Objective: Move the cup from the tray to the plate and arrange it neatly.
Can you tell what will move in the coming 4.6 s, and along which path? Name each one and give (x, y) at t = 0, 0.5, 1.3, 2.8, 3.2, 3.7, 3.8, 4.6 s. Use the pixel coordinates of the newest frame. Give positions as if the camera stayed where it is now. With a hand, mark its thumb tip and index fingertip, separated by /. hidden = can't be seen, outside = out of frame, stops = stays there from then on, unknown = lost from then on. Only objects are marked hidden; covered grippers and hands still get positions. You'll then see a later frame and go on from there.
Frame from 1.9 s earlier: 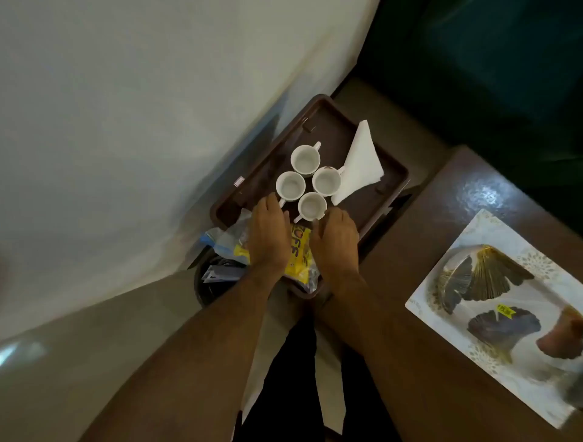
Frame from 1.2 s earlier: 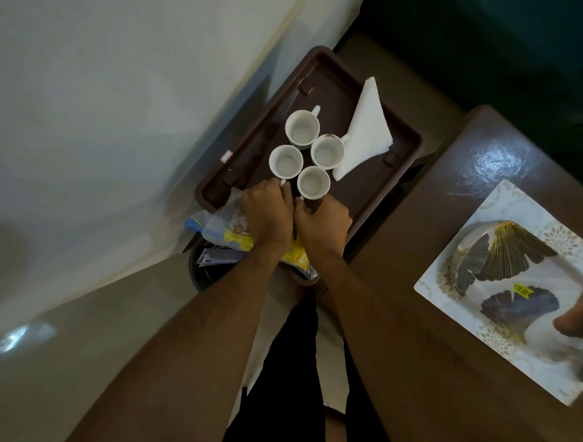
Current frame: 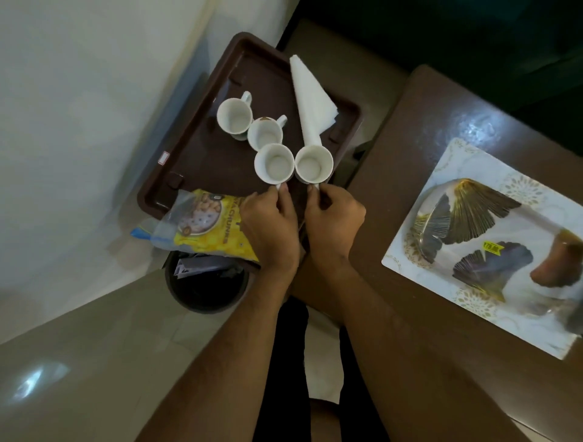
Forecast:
small white cup: (274, 164) (399, 190) (505, 259) (494, 268) (491, 267) (486, 266) stops
small white cup: (313, 164) (441, 200) (535, 271) (520, 281) stops
left hand: (277, 184)/(282, 208) (397, 212)/(393, 225) (495, 277)/(488, 287) (489, 284)/(478, 290) (486, 285)/(475, 292) (489, 286)/(468, 273) (490, 286)/(468, 267) (384, 200)/(357, 167)
right hand: (318, 188)/(313, 201) (439, 220)/(433, 222) (526, 288)/(518, 290) (511, 296)/(502, 299) (510, 297)/(502, 299) (512, 298)/(525, 298) (514, 298)/(540, 297) (411, 201)/(459, 175)

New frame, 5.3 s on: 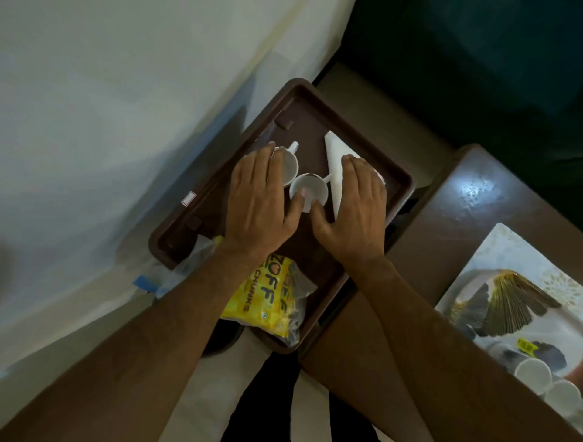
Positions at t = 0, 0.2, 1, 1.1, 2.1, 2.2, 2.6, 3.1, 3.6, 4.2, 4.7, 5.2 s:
small white cup: (288, 166) (288, 166) (291, 175) (292, 177) (300, 181) (308, 181) (403, 218) (544, 299) (581, 322) (553, 332) (560, 335) (571, 341)
small white cup: (309, 191) (309, 192) (325, 200) (324, 201) (334, 201) (346, 201) (442, 230) (567, 308) outside (575, 344) (572, 344) outside
left hand: (300, 186)/(275, 149) (299, 184)/(289, 143) (266, 180)/(268, 165) (266, 185)/(268, 175) (291, 202)/(287, 200) (299, 204)/(294, 202) (390, 238)/(382, 239) (526, 316)/(513, 307) (557, 330)/(546, 320) (531, 335)/(525, 323) (539, 330)/(545, 319) (574, 341)/(557, 310)
right hand: (316, 198)/(349, 161) (307, 202)/(329, 168) (336, 221)/(342, 210) (335, 222)/(339, 218) (339, 225)/(337, 238) (351, 227)/(347, 238) (444, 260)/(435, 268) (568, 336)/(559, 344) outside (580, 370)/(579, 373) outside/(581, 364) outside

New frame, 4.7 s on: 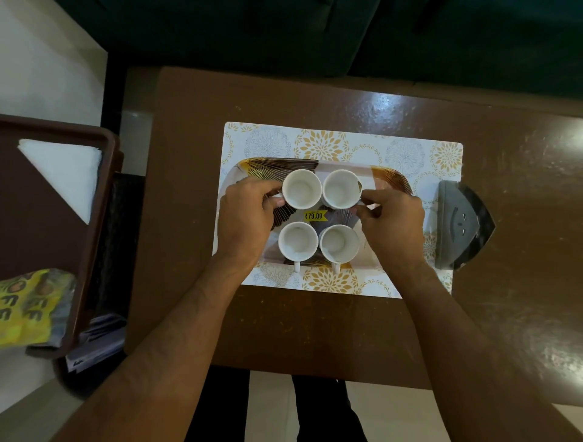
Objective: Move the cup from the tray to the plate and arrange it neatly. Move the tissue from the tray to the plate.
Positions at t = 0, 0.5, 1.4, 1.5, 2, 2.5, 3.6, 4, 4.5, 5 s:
folded white tissue: (68, 171) (68, 171) (68, 171) (68, 171) (68, 171) (68, 171) (68, 171) (68, 171) (71, 159) (53, 164)
left hand: (281, 196)/(283, 183) (301, 187)/(277, 168) (315, 206)/(294, 161) (315, 207)/(295, 162) (314, 205)/(298, 164) (315, 207)/(302, 163) (154, 183)/(122, 152) (48, 183)/(23, 166) (48, 166)/(29, 164) (18, 161)/(27, 154)
right hand: (358, 204)/(356, 201) (340, 193)/(371, 171) (334, 209)/(360, 170) (336, 211)/(360, 168) (337, 215)/(353, 172) (338, 207)/(357, 170) (167, 189)/(191, 148) (73, 184)/(83, 146) (67, 165)/(68, 137) (28, 156)/(51, 127)

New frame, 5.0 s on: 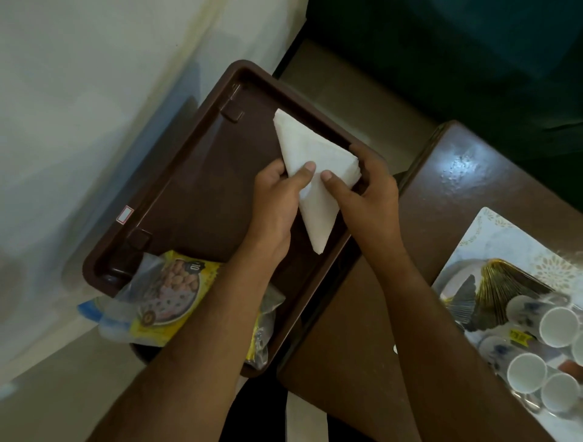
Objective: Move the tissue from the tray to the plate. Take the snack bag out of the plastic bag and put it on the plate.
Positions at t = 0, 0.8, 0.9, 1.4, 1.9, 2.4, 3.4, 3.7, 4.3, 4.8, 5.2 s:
folded white tissue: (315, 173) (453, 260) (478, 275) outside outside outside outside outside outside outside hidden
left hand: (311, 169)/(313, 161) (441, 230)/(448, 236) (470, 244)/(469, 242) outside outside outside outside outside outside (562, 337)/(565, 294) (409, 299)/(401, 251)
right hand: (328, 172)/(352, 148) (485, 262)/(487, 241) (510, 280)/(509, 262) outside outside outside outside outside outside (580, 349)/outside (421, 300)/(448, 261)

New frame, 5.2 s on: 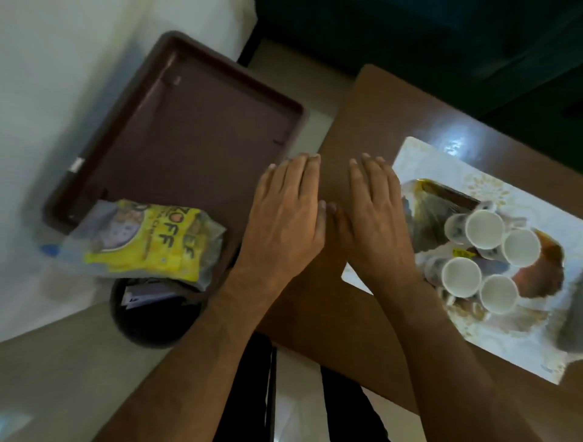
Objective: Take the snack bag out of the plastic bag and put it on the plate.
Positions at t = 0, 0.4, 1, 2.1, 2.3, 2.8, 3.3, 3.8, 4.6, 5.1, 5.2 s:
clear plastic zip bag: (141, 242) (141, 242) (169, 250) (205, 170) (210, 167) (216, 148) (207, 156) (202, 149) (206, 129) (209, 130) (210, 134)
yellow snack packets: (148, 241) (148, 241) (154, 251) (146, 152) (149, 153) (145, 100) (148, 119) (138, 108) (117, 91) (124, 98) (116, 102)
left hand: (322, 198)/(311, 157) (171, 219)/(166, 190) (170, 199)/(172, 199) (174, 170)/(169, 164) (169, 173)/(158, 152) (155, 127)/(152, 94) (160, 129)/(123, 73) (132, 86)/(140, 60) (123, 47)/(120, 33) (145, 97)/(124, 62) (117, 78)/(107, 65)
right hand: (337, 201)/(359, 165) (182, 241)/(184, 197) (189, 212)/(197, 205) (159, 205)/(163, 206) (196, 165)/(197, 154) (168, 138)/(188, 48) (217, 121)/(209, 103) (213, 112)/(203, 96) (218, 98)/(215, 90) (205, 87)/(193, 91) (204, 79)/(196, 79)

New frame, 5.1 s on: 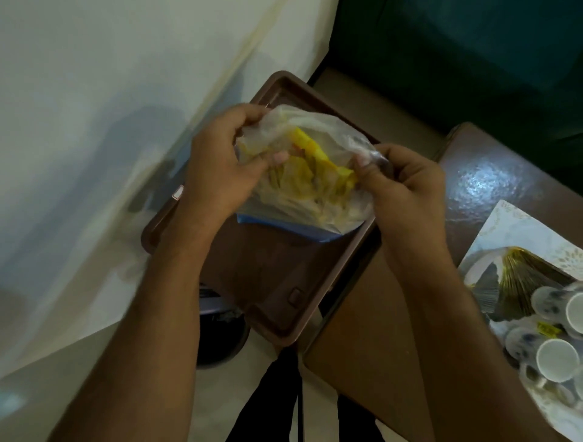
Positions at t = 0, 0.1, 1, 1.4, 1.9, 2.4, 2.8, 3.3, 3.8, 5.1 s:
clear plastic zip bag: (308, 171) (308, 176) (311, 153) (309, 139) (339, 110) (327, 120) (343, 106) (315, 168) (324, 179) (310, 215)
yellow snack packets: (308, 171) (305, 177) (306, 180) (311, 166) (309, 170) (284, 187) (290, 205) (269, 242) stops
left hand: (287, 151)/(272, 114) (265, 131)/(260, 118) (286, 104)/(272, 104) (281, 89)/(257, 78) (282, 80)/(279, 96) (284, 109)/(262, 103) (279, 97)/(255, 131) (229, 130)/(192, 116) (287, 208)/(267, 151) (279, 220)/(287, 197)
right hand: (359, 154)/(350, 159) (362, 148)/(359, 150) (370, 141)/(386, 121) (365, 147)/(365, 149) (370, 143)/(384, 116) (366, 144)/(365, 133) (368, 152)/(368, 141) (396, 167)/(416, 151) (353, 222)/(382, 173) (324, 224)/(337, 188)

